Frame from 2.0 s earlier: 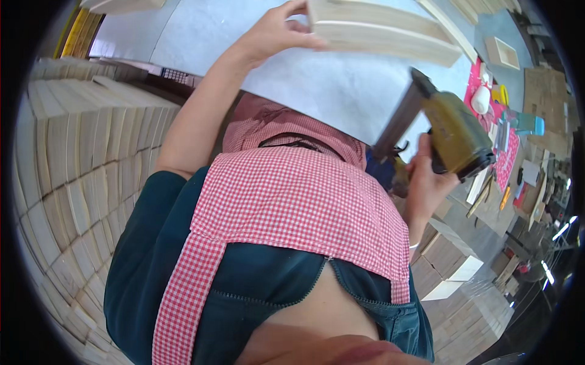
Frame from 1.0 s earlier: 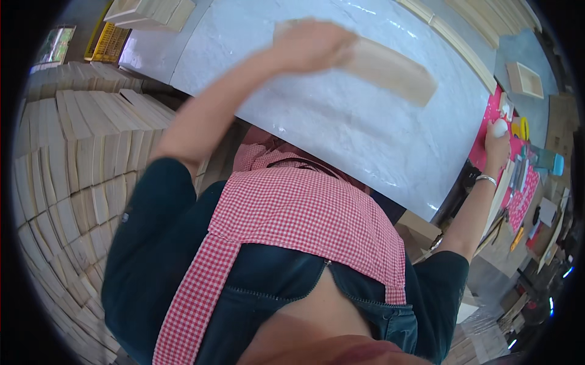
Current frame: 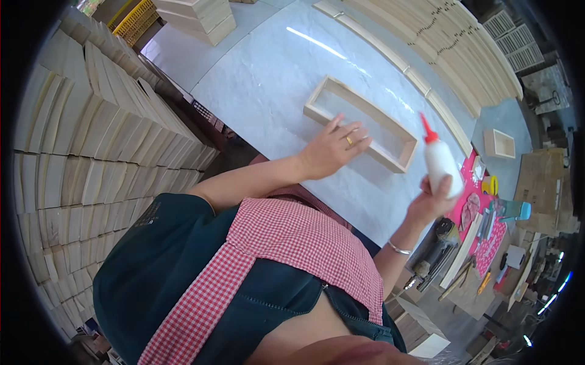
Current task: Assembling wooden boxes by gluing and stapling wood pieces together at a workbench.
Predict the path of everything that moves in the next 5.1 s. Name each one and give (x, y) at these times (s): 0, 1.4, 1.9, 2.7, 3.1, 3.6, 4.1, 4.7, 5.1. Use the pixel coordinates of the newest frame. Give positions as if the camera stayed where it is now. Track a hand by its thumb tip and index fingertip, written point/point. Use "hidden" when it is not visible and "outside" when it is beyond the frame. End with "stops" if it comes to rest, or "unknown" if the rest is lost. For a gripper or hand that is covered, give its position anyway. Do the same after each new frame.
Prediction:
white glue bottle with red nozzle: (441, 164) (368, 93) (402, 120) (443, 169) (438, 189) (375, 150) (359, 132) (407, 177) (428, 202)
left hand: (353, 152)/(365, 136) (353, 179)/(362, 152) (351, 178)/(361, 153) unknown
right hand: (448, 175)/(453, 170) (364, 93)/(387, 86) (399, 118)/(420, 116) (444, 167)/(460, 172) (440, 186)/(455, 189) (380, 151)/(395, 148) (357, 131)/(381, 126) (408, 175)/(427, 175) (431, 200)/(445, 203)

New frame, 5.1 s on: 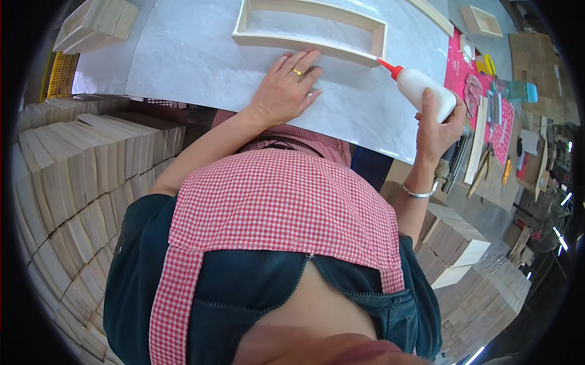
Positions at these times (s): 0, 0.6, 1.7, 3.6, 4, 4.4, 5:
white glue bottle with red nozzle: (425, 93) (466, 78) stops
wide thin wooden panel: hidden hidden hidden (332, 70) (313, 20) (312, 22) (312, 28)
left hand: (318, 90)/(317, 72) (307, 96)/(314, 74) (303, 90)/(316, 69) (250, 34)/(270, 25) (232, 39)/(227, 26) (238, 36)/(234, 29) (233, 39)/(230, 31)
right hand: (427, 90)/(445, 91) (464, 76)/(471, 90) (471, 161)/(470, 161) (395, 135)/(405, 92) (389, 56)/(378, 15) (380, 57)/(371, 24) (388, 63)/(390, 47)

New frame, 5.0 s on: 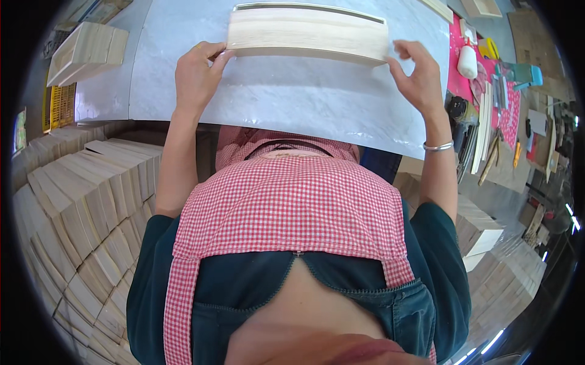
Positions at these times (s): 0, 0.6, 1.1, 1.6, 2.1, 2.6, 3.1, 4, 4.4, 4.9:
wide thin wooden panel: (308, 33) (309, 34) (314, 33) (319, 65) (313, 63) stops
narrow wooden strip: (477, 128) (477, 128) (477, 128) (477, 128) (482, 118) (340, 34) (320, 21) (321, 31) stops
left hand: (229, 53)/(225, 45) (228, 53)/(223, 48) (225, 53)/(222, 49) (218, 75)/(215, 68) (193, 63)/(190, 41) (256, 26)/(265, 4) (246, 16)/(249, 4) (248, 24)/(248, 21) stops
right hand: (390, 61)/(390, 44) (388, 68)/(389, 69) (383, 68)/(386, 69) (390, 100)/(391, 97) (474, 148)/(475, 154) (399, 57)/(401, 50) (395, 46)/(394, 39) (389, 51)/(388, 44) (389, 50)/(387, 44) (394, 46)/(394, 43)

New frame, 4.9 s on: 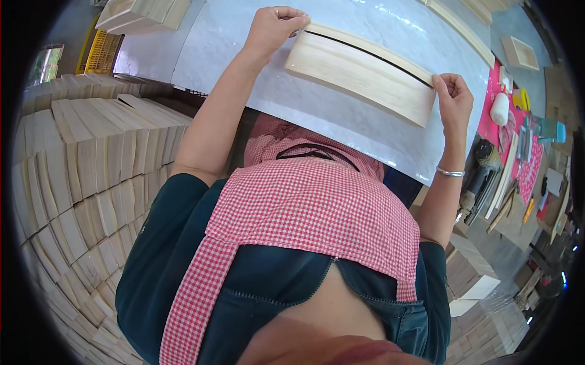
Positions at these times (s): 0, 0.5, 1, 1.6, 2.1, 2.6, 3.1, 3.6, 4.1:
narrow wooden strip: (373, 48) (370, 51) (360, 47) stops
left hand: (309, 22)/(306, 19) (296, 27)/(297, 23) (293, 37)/(295, 33) (327, 51)/(318, 20) (390, 114)/(408, 84) (388, 114)/(420, 87) (389, 113)/(419, 86) (389, 113)/(417, 81) (384, 113)/(417, 82)
right hand: (437, 79)/(437, 76) (439, 91)/(437, 88) (433, 100)/(435, 97) (430, 99)/(431, 97) (425, 99)/(428, 97) (424, 99)/(427, 96) (426, 120)/(430, 113) (416, 130)/(417, 125) (426, 96)/(429, 89)

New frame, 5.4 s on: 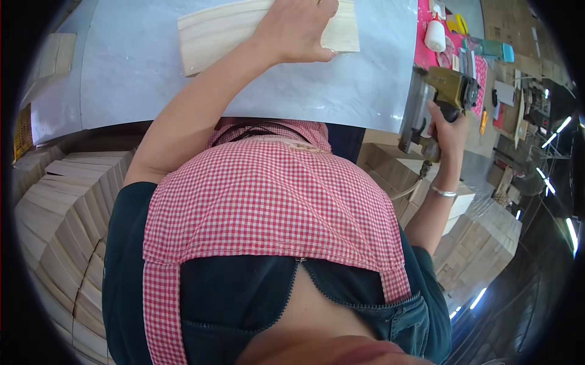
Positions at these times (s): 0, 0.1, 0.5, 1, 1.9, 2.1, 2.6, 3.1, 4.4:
rectangular wooden box frame: (265, 32) (265, 32) (265, 32) (265, 32) (265, 32) (265, 32) (265, 32) (311, 19) (315, 19)
gold pneumatic staple gun: (445, 96) (432, 90) (414, 79) (417, 59) (413, 18) (413, 17) (432, 26) (403, 62) (330, 63)
wide thin wooden panel: (265, 34) (265, 34) (265, 34) (265, 34) (265, 34) (265, 34) (265, 34) (311, 21) (312, 20)
narrow wooden strip: (256, 4) (256, 4) (256, 4) (256, 4) (256, 4) (256, 4) (256, 4) outside outside
left hand: (334, 49)/(330, 16) (335, 50)/(330, 17) (336, 49)/(330, 17) (335, 50)/(332, 16) (331, 47)/(330, 16) (330, 47)/(328, 16) (235, 58)/(241, 11) (270, 47)/(267, 13) (265, 57)/(258, 9)
right hand: (430, 105)/(434, 111) (421, 104)/(425, 111) (399, 97)/(406, 105) (401, 76)/(407, 84) (401, 33)/(410, 48) (400, 31)/(412, 48) (419, 42)/(430, 59) (389, 83)/(397, 86) (313, 96)/(331, 88)

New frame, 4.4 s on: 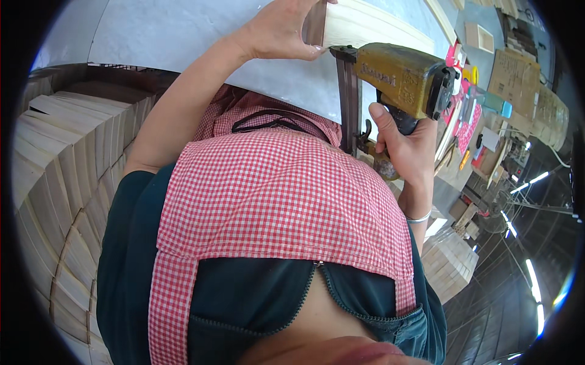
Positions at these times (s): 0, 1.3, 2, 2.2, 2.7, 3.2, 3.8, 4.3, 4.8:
rectangular wooden box frame: (375, 36) (368, 25) (368, 32) (368, 31) (375, 46) (372, 43) (371, 39) (378, 18) outside
gold pneumatic staple gun: (398, 87) (396, 54) (412, 19) (413, 20) (416, 20) (452, 52) (446, 46) (453, 121) (426, 114)
wide thin wooden panel: (373, 36) (363, 27) (366, 35) (365, 34) (373, 50) (374, 46) (373, 42) (385, 12) outside
narrow wooden strip: (381, 16) (368, 4) hidden hidden hidden (383, 22) (382, 15) outside hidden
left hand: (322, 53)/(332, 6) (322, 50)/outside (326, 7)/outside (325, 5)/outside (308, 34)/(300, 22) (358, 58)/(378, 25) (354, 54)/(375, 20) (350, 16)/outside (259, 2)/outside
right hand: (371, 107)/(380, 104) (369, 77)/(378, 76) (391, 39)/(402, 47) unknown

